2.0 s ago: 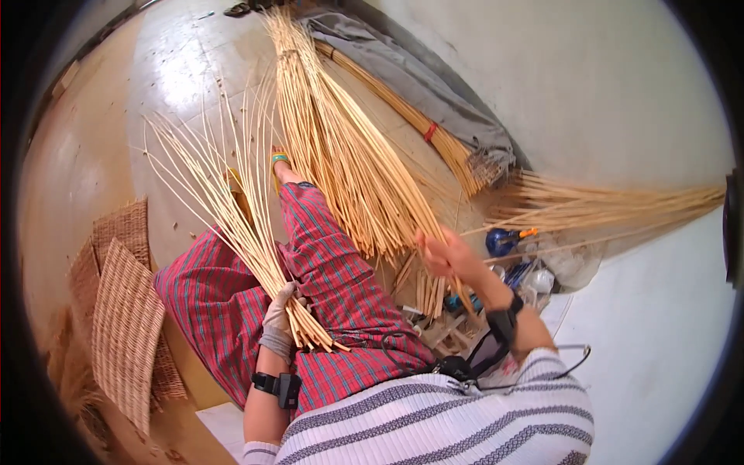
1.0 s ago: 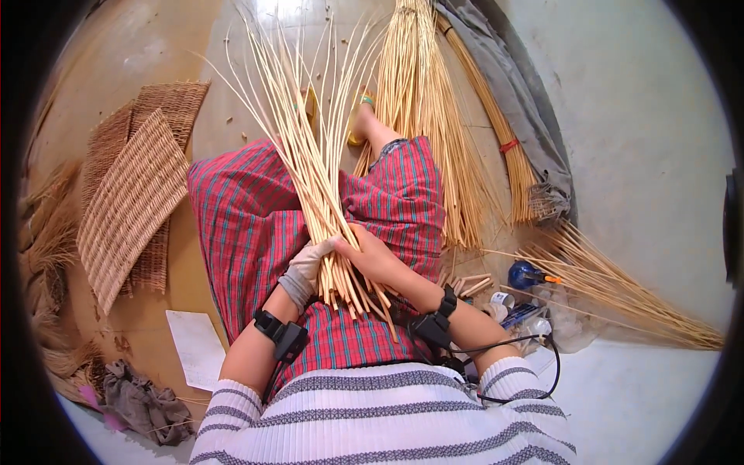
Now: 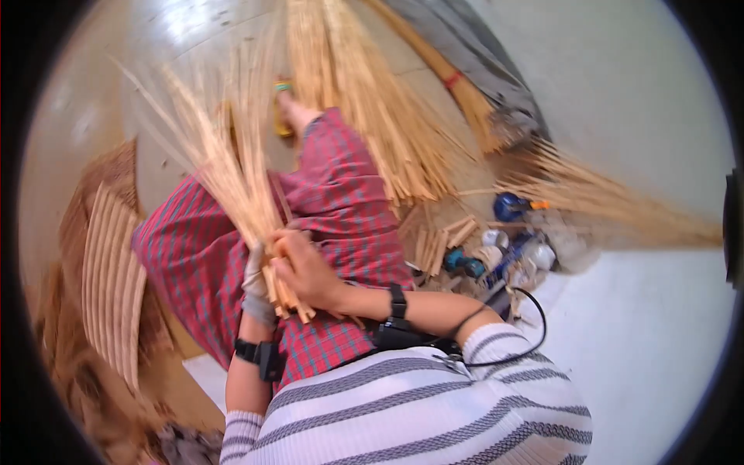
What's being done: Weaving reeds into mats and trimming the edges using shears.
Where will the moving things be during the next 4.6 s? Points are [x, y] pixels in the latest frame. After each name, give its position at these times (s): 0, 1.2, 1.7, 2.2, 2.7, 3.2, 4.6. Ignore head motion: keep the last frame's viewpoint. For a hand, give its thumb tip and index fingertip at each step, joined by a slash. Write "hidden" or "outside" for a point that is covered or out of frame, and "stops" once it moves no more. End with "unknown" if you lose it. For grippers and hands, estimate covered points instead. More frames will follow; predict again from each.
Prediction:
gathered bundle of reeds: [246, 209] [233, 188] [232, 189] [236, 193] [235, 192] [239, 205] [231, 184]
few thin reeds: hidden hidden [356, 132] [374, 104] [582, 222] [292, 188] hidden
left hand: [250, 241]/[284, 230] [242, 254]/[251, 246] [245, 255]/[253, 244] [250, 248]/[267, 250] [261, 244]/[273, 228] [266, 241]/[275, 228] [250, 257]/[257, 261]
right hand: [277, 260]/[280, 249] [402, 193]/[403, 193] [370, 189]/[371, 187] [392, 166]/[387, 171] [592, 241]/[575, 200] [340, 239]/[322, 249] [419, 183]/[424, 174]

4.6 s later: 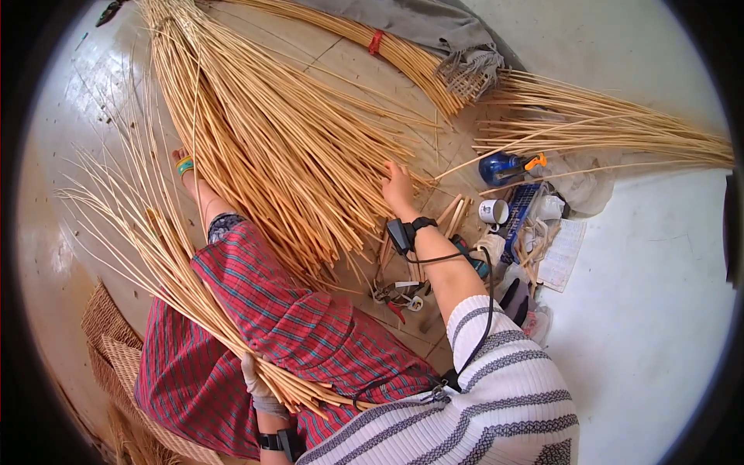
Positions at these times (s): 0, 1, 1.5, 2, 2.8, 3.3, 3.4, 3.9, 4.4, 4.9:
gathered bundle of reeds: [192, 296] [198, 300] [194, 301] [198, 302] [200, 309] [198, 303] [197, 301] [195, 299] [195, 300] [191, 294]
small handful of reeds: hidden hidden hidden hidden [287, 166] [272, 156] [274, 150] [263, 146] [261, 152] [260, 138]
left hand: [243, 354]/[252, 353] [242, 359]/[256, 339] [240, 365]/[252, 352] [244, 366]/[256, 356] [245, 351]/[257, 340] [253, 342]/[259, 324] [257, 342]/[260, 322] [254, 333]/[262, 329] stops
right hand: [386, 179]/[388, 165] [342, 206]/[339, 192] [371, 184]/[373, 163] [365, 181]/[374, 182] [328, 219]/[318, 213] [315, 212]/[303, 208] [317, 194]/[316, 203] [308, 164]/[296, 188] [316, 158]/[283, 190] [301, 171]/[283, 188]

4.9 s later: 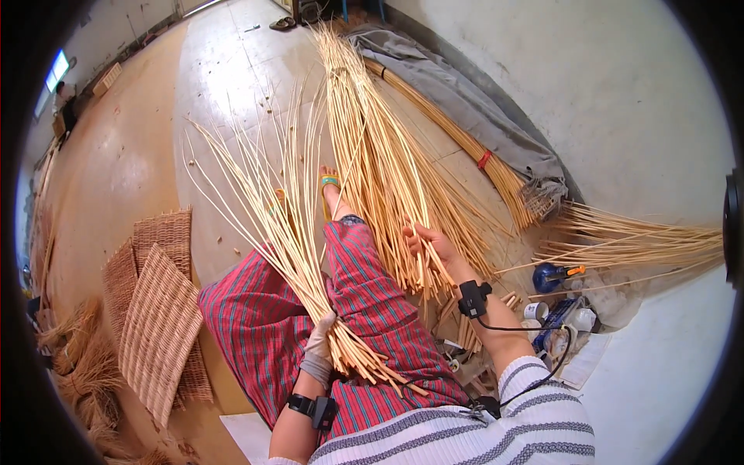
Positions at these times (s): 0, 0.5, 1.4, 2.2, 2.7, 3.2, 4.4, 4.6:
gathered bundle of reeds: [296, 262] [299, 260] [306, 278] [313, 284] [312, 284] [307, 270] [321, 261] [320, 258]
small handful of reeds: [405, 186] [439, 193] [360, 246] [335, 274] hidden hidden hidden hidden
left hand: [329, 314]/[336, 318] [332, 310]/[337, 313] [330, 311]/[338, 302] [324, 315]/[343, 299] [325, 314]/[342, 297] [322, 314]/[341, 296] [323, 312]/[341, 298] [316, 310]/[338, 309]
right hand: [422, 218]/[405, 225] [467, 258]/[437, 237] [355, 291]/[340, 268] [351, 324]/[359, 282] [349, 318]/[348, 276] [352, 234]/[356, 207] [445, 258]/[448, 251] [470, 258]/[472, 255]

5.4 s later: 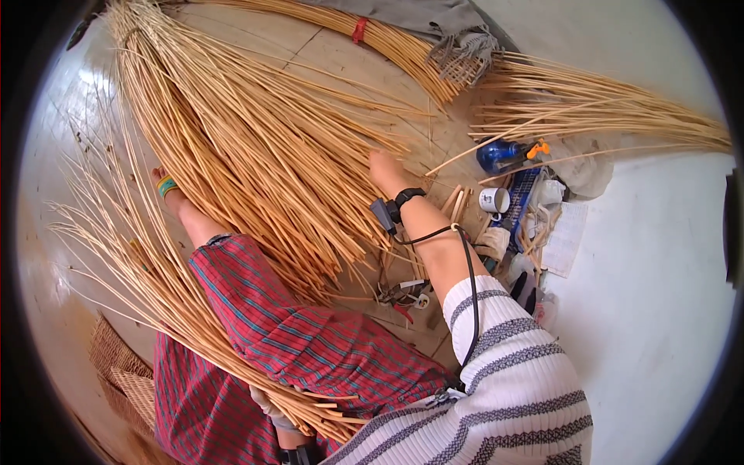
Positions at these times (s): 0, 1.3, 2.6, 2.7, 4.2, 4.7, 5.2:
gathered bundle of reeds: [203, 331] [209, 328] [203, 350] [208, 350] [181, 306] [181, 307] [176, 329]
small handful of reeds: hidden [307, 146] [643, 336] [636, 353] hidden hidden hidden
left hand: [244, 389]/[259, 371] [250, 379]/[259, 346] [260, 378]/[272, 347] [261, 374]/[275, 346] [273, 337]/[289, 316] [271, 342]/[284, 321] [264, 368]/[272, 348]
right hand: [375, 166]/[375, 163] [328, 190]/[318, 180] [589, 371]/[621, 278] [589, 385]/[625, 286] [254, 312]/[245, 284] [255, 306]/[251, 292] [266, 327]/[259, 314]

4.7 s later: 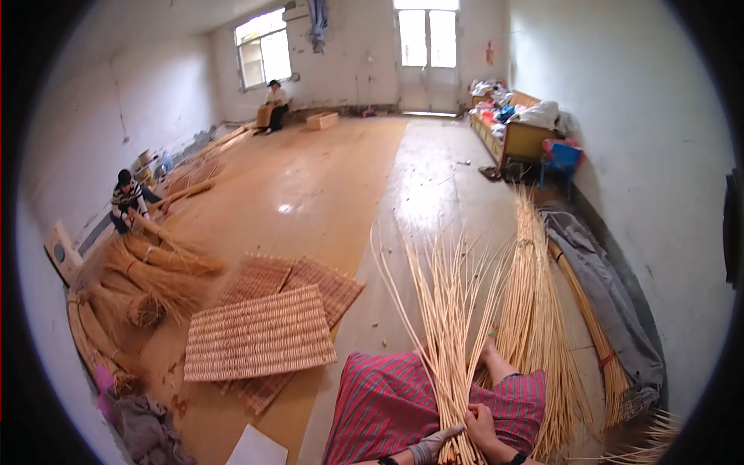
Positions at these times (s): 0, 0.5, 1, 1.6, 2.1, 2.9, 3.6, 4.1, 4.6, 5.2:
gathered bundle of reeds: [451, 366] [448, 362] [462, 362] [470, 340] [482, 276] [398, 438] [393, 444] [377, 444] [383, 424] [362, 405]
left hand: [463, 426]/[471, 431] [458, 425]/[464, 427] [472, 421]/[484, 429] [487, 423]/[473, 404] [508, 406]/[465, 371] [409, 437]/[414, 429] [398, 409]/[402, 402] outside/[405, 423] [404, 464]/[413, 426] [390, 455]/[393, 418]
right hand: [468, 412]/[471, 407] [465, 422]/[467, 416] [469, 395]/[473, 395] [449, 390]/[456, 376] [456, 372]/[469, 319] [418, 442]/[397, 437] [417, 446]/[402, 436] outside/[410, 453] [466, 457]/[462, 445] outside

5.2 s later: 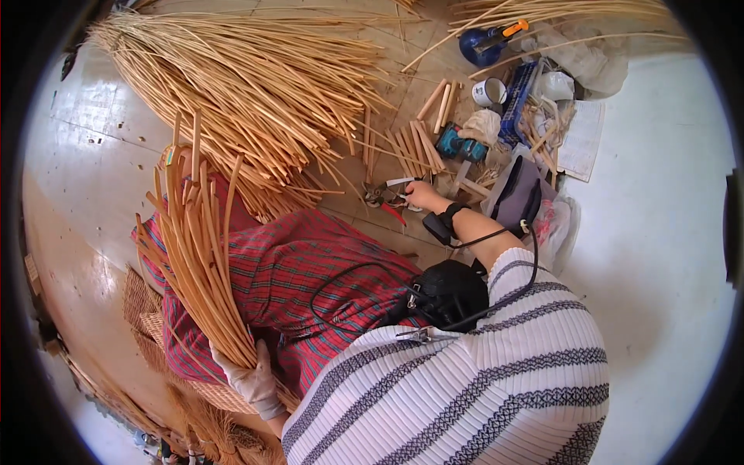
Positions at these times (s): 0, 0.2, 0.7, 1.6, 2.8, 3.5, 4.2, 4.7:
gathered bundle of reeds: [223, 314] [223, 319] [228, 322] [287, 351] [293, 325] stops
red-handled shears: [386, 206] [382, 205] [395, 207] hidden hidden [377, 327] [330, 322] hidden
left hand: [256, 344]/[211, 337] [256, 347]/[210, 338] [260, 339]/[215, 330] [323, 412]/[313, 397] [338, 419]/[341, 405] [391, 441]/[394, 425] [415, 438]/[416, 423] [391, 438]/[392, 427]
right hand: [403, 200]/[406, 189] [387, 211]/[390, 176] [406, 209]/[407, 212] [251, 252]/[248, 235] [347, 244]/[345, 229] [392, 339]/[376, 327] [361, 339]/[344, 326] [429, 309]/[409, 290]

